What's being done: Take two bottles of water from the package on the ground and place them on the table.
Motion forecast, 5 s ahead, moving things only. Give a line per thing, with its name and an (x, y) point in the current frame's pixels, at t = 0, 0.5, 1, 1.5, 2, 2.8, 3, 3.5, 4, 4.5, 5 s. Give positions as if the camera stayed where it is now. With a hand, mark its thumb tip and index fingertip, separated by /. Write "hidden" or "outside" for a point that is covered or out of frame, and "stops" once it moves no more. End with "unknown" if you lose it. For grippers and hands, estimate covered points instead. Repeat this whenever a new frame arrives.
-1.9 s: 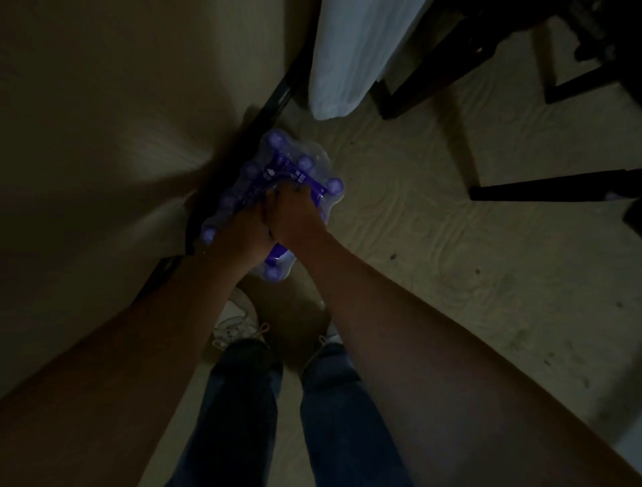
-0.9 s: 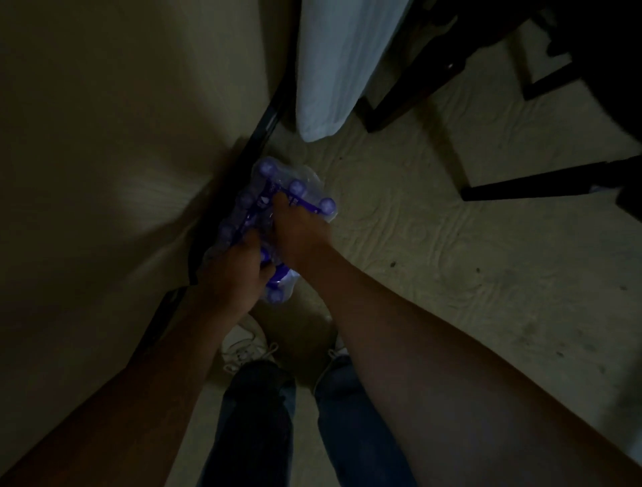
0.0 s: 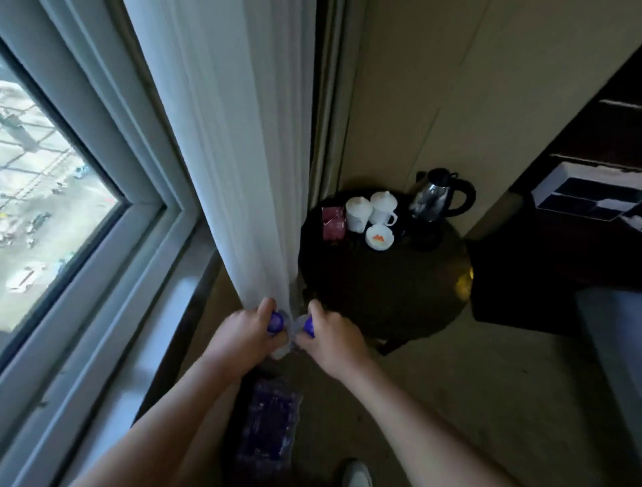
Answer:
water bottle with purple cap and label: (279, 325) (376, 273) (388, 242) (375, 248) (376, 248) (380, 228) (383, 164) (375, 126) (391, 161) (386, 166) (385, 169)
water bottle with purple cap and label: (304, 326) (420, 273) (431, 242) (417, 247) (416, 247) (413, 227) (420, 160) (409, 117) (416, 153) (408, 158) (410, 161)
left hand: (292, 336)/(272, 318) (389, 256)/(372, 241) (398, 231)/(389, 221) (389, 233)/(376, 225) (394, 240)/(380, 232) (395, 216)/(388, 207) (401, 146)/(387, 140) (387, 111)/(380, 103) (401, 152)/(397, 143) (397, 157)/(392, 150) (397, 162)/(392, 154)
right hand: (295, 330)/(308, 311) (411, 250)/(426, 247) (421, 226)/(430, 223) (411, 226)/(421, 227) (413, 240)/(418, 233) (411, 221)/(415, 210) (419, 151)/(422, 142) (408, 109)/(410, 101) (411, 149)/(413, 143) (403, 158)/(404, 152) (404, 163)/(403, 157)

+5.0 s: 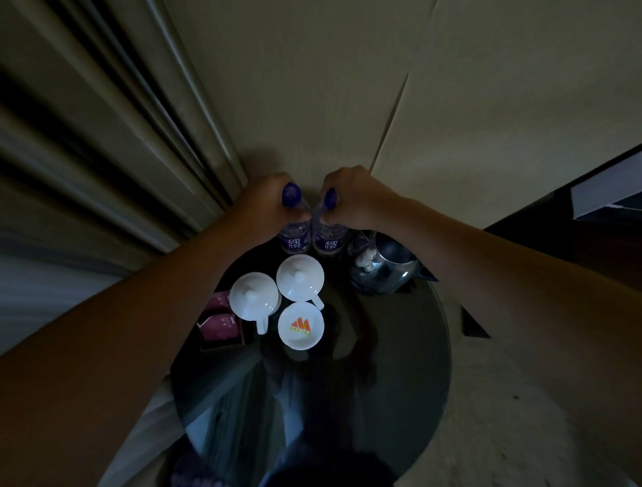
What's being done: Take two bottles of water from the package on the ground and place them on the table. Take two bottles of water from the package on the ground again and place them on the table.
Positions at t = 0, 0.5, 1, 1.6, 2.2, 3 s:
left hand: (309, 218)/(297, 205) (307, 229)/(297, 205) (305, 230)/(292, 204) (305, 231)/(297, 205) (288, 225)/(262, 199) outside
right hand: (324, 221)/(326, 201) (320, 222)/(323, 195) (318, 229)/(327, 195) (318, 234)/(328, 200) (310, 211)/(327, 179) unknown

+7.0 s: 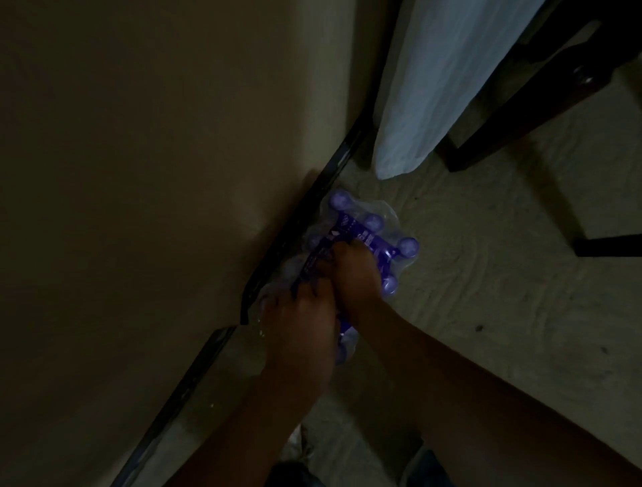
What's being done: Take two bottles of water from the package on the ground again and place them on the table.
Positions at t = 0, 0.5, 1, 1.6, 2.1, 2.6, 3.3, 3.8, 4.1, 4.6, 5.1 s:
left hand: (329, 302)/(321, 290) (318, 312)/(312, 289) (319, 310)/(308, 289) (319, 305)/(306, 282) (346, 321)/(323, 285) unknown

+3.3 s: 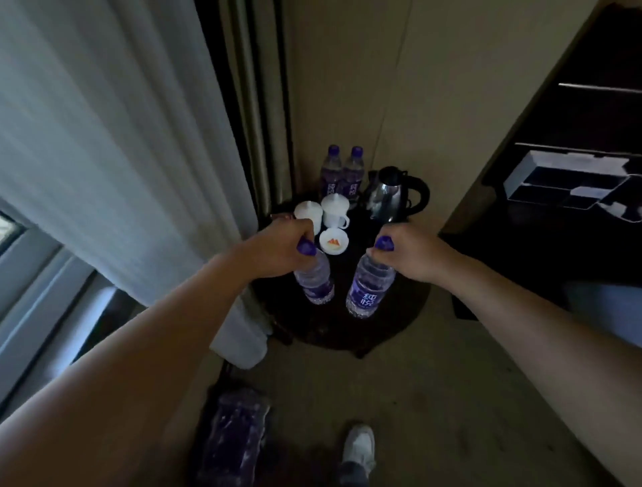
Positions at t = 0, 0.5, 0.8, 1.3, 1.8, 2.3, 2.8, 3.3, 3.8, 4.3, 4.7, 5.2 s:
water bottle with purple cap and label: (314, 274) (333, 255) (326, 253) (325, 253) (325, 214) (280, 108) (276, 154) (281, 172) (287, 169) (289, 173) (290, 176) (291, 178)
water bottle with purple cap and label: (371, 280) (381, 255) (369, 257) (364, 257) (357, 215) (312, 116) (298, 153) (303, 175) (308, 178) stops
left hand: (312, 263)/(307, 250) (338, 243)/(326, 238) (334, 236)/(320, 234) (336, 248)/(329, 237) (335, 201)/(327, 198) (293, 97)/(283, 90) (285, 151)/(282, 142) (289, 170)/(284, 160) (296, 170)/(292, 154) (291, 173)/(290, 164) (294, 173)/(295, 157) (294, 175)/(293, 165)
right hand: (368, 250)/(384, 254) (376, 234)/(387, 236) (365, 237)/(373, 238) (352, 250)/(367, 241) (346, 202)/(352, 199) (299, 101)/(308, 100) (290, 140)/(300, 133) (297, 165)/(299, 158) (305, 166)/(302, 161) (306, 169)/(306, 160) (305, 157)/(310, 152) (332, 166)/(330, 160)

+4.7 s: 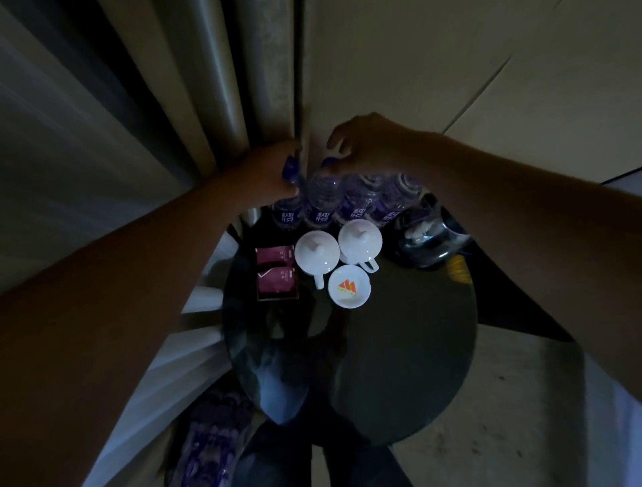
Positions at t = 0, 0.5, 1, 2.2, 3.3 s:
water bottle with purple cap and label: (359, 198) (361, 198) (375, 206) stops
water bottle with purple cap and label: (395, 198) (395, 198) (395, 198) (396, 197) (404, 208)
water bottle with purple cap and label: (289, 197) (291, 200) (293, 199) (293, 199) (299, 207)
left hand: (297, 194)/(301, 157) (297, 197)/(296, 174) (298, 198)/(298, 173) (297, 202)/(296, 174) (305, 213)/(291, 179)
right hand: (322, 177)/(331, 155) (366, 185)/(363, 165) (322, 193)/(312, 164) (410, 196)/(403, 164) (405, 178)/(419, 158)

